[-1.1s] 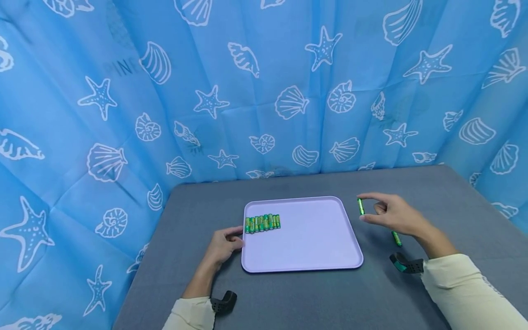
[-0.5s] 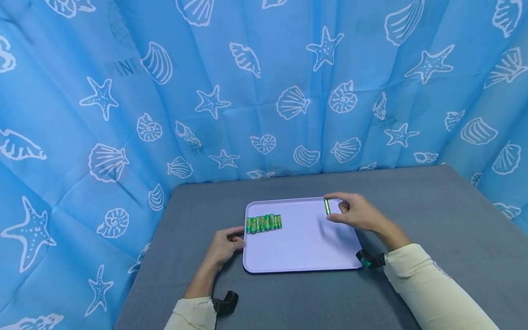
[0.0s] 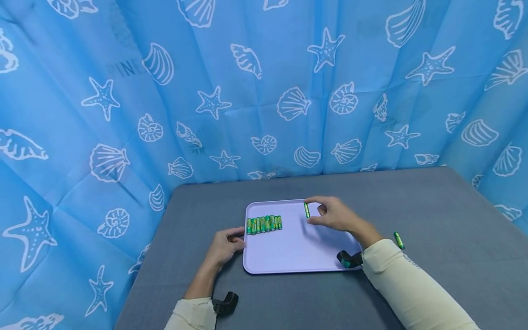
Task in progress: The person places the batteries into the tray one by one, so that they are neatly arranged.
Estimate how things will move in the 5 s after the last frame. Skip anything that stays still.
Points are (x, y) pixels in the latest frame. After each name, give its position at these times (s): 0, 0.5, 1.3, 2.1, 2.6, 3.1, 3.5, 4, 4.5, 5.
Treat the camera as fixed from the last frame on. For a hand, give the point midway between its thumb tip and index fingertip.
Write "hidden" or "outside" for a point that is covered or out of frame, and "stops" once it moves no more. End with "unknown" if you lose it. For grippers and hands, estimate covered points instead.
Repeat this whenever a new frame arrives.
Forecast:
green and yellow battery: (307, 210) (292, 217) (283, 222) stops
right hand: (310, 212) (295, 219) (286, 224) (289, 215) (311, 213) (350, 211) (376, 211) (397, 222) (404, 232) (404, 240)

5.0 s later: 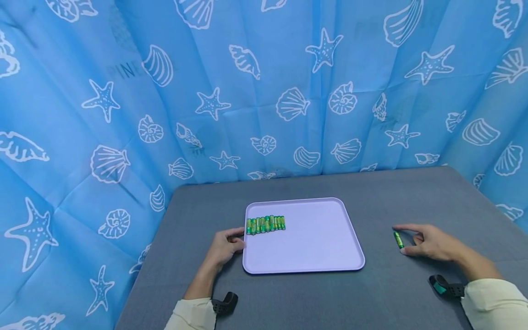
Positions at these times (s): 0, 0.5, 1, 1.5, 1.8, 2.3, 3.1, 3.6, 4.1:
green and yellow battery: (398, 239) (397, 234) (381, 219) (351, 211) (332, 210) (310, 211) (290, 218) (287, 223) (285, 222)
right hand: (403, 240) (402, 236) (385, 221) (356, 213) (337, 212) (314, 213) (295, 220) (291, 225) (289, 224)

